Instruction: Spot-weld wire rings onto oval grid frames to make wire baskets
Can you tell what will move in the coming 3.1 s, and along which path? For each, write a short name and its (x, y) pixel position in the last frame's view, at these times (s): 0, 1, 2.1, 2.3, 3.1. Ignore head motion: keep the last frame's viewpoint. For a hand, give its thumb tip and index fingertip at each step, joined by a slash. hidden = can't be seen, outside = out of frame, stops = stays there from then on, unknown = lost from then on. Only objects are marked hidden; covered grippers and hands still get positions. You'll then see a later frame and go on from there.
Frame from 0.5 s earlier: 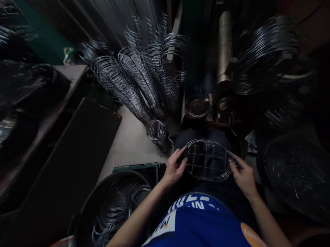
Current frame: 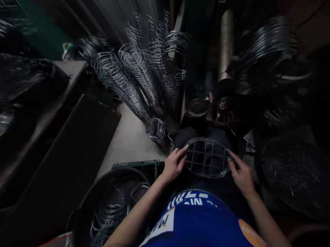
oval wire grid basket frame: (207, 158) (206, 156) (210, 158) (210, 159) (213, 167)
thin wire ring: hidden (176, 42) (210, 157) (210, 158) (214, 166)
left hand: (185, 156)/(187, 146) (180, 47)/(182, 51) (192, 151)/(191, 143) (191, 152)/(191, 146) (206, 162)/(216, 132)
right hand: (229, 160)/(227, 150) (230, 156)/(226, 148) (235, 156)/(232, 146) (233, 159)/(229, 149) (231, 175)/(228, 163)

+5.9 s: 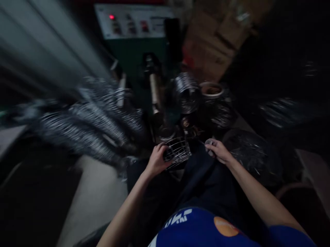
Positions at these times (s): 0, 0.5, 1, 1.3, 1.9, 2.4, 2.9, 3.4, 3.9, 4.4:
oval wire grid basket frame: (176, 152) (168, 150) (164, 140) (161, 139) (161, 138) (157, 133) (158, 131) (159, 142) (163, 139) (162, 136)
left hand: (169, 160)/(168, 149) (163, 159)/(162, 147) (159, 149)/(159, 137) (157, 146)/(156, 135) (157, 143)/(156, 132) (155, 134)/(154, 125) (149, 142)/(141, 134) (158, 148)/(154, 139) (163, 144)/(157, 136) (162, 143)/(157, 134)
right hand: (205, 145)/(205, 146) (174, 152)/(168, 151) (171, 142)/(164, 142) (168, 139)/(162, 139) (167, 136)/(163, 135) (164, 127)/(168, 127) (176, 132)/(181, 132) (166, 141)/(167, 143) (174, 140)/(164, 138) (170, 138)/(162, 138)

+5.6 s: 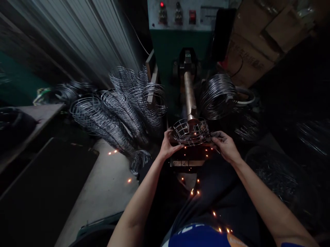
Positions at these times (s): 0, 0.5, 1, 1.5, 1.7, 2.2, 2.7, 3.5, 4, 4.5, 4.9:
oval wire grid basket frame: (190, 133) (185, 150) (188, 149) (188, 145) (188, 144) (188, 138) (186, 135) (183, 149) (189, 146) (188, 143) (186, 141)
left hand: (184, 145)/(174, 131) (181, 155)/(170, 141) (188, 155)/(178, 138) (189, 149)/(178, 133) (189, 148)/(178, 132) (188, 140)/(177, 125) (184, 146)/(171, 126) (177, 155)/(174, 142) (184, 152)/(185, 140) (183, 149)/(184, 136) (184, 143)/(183, 133)
right hand: (211, 138)/(212, 136) (200, 154)/(195, 152) (197, 154)/(188, 149) (197, 148)/(190, 146) (196, 146)/(189, 145) (192, 138)/(194, 138) (212, 140)/(215, 142) (189, 154)/(188, 154) (197, 152)/(189, 147) (195, 147)/(188, 144) (194, 140)/(193, 141)

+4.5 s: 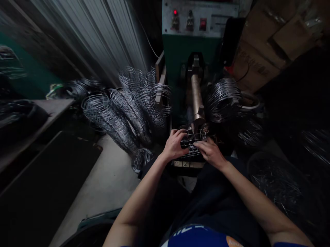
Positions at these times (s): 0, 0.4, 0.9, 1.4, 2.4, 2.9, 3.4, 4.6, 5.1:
oval wire grid basket frame: (192, 143) (190, 141) (190, 135) (187, 133) (189, 147) (192, 145) (192, 140) (194, 134) (189, 138)
left hand: (187, 148)/(189, 136) (188, 143)/(188, 133) (187, 137)/(187, 127) (182, 142)/(177, 128) (188, 153)/(185, 141) (190, 150)/(188, 138) (191, 145)/(187, 135) (187, 144)/(177, 127) (184, 145)/(173, 129)
right hand: (199, 147)/(192, 145) (198, 141)/(197, 142) (204, 143)/(201, 143) (211, 153)/(214, 147) (196, 150)/(194, 149) (200, 149)/(193, 146) (198, 143)/(195, 141) unknown

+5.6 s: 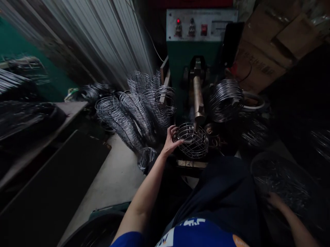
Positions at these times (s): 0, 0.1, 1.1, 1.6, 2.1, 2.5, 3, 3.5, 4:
oval wire grid basket frame: (192, 140) (193, 141) (196, 147) (197, 143) (197, 141) (196, 137) (196, 133) (192, 134) (194, 132)
left hand: (184, 141)/(176, 127) (186, 143)/(177, 128) (196, 156)/(188, 133) (197, 149)/(188, 127) unknown
right hand: (264, 193)/(266, 193) (266, 191)/(269, 191) (201, 154)/(193, 150) (202, 146)/(195, 144) (201, 144)/(194, 141) (207, 139)/(205, 138) (217, 157)/(218, 157) unknown

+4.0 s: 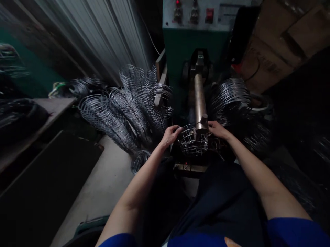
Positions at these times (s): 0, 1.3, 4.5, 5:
oval wire grid basket frame: (194, 139) (199, 138) (125, 175) (108, 192)
left hand: (183, 127)/(182, 132) (203, 151)/(188, 141) (127, 174)/(116, 176) (110, 196)/(95, 196)
right hand: (202, 126)/(201, 129) (215, 134)/(215, 135) (200, 148)/(204, 142) (158, 154)/(159, 154)

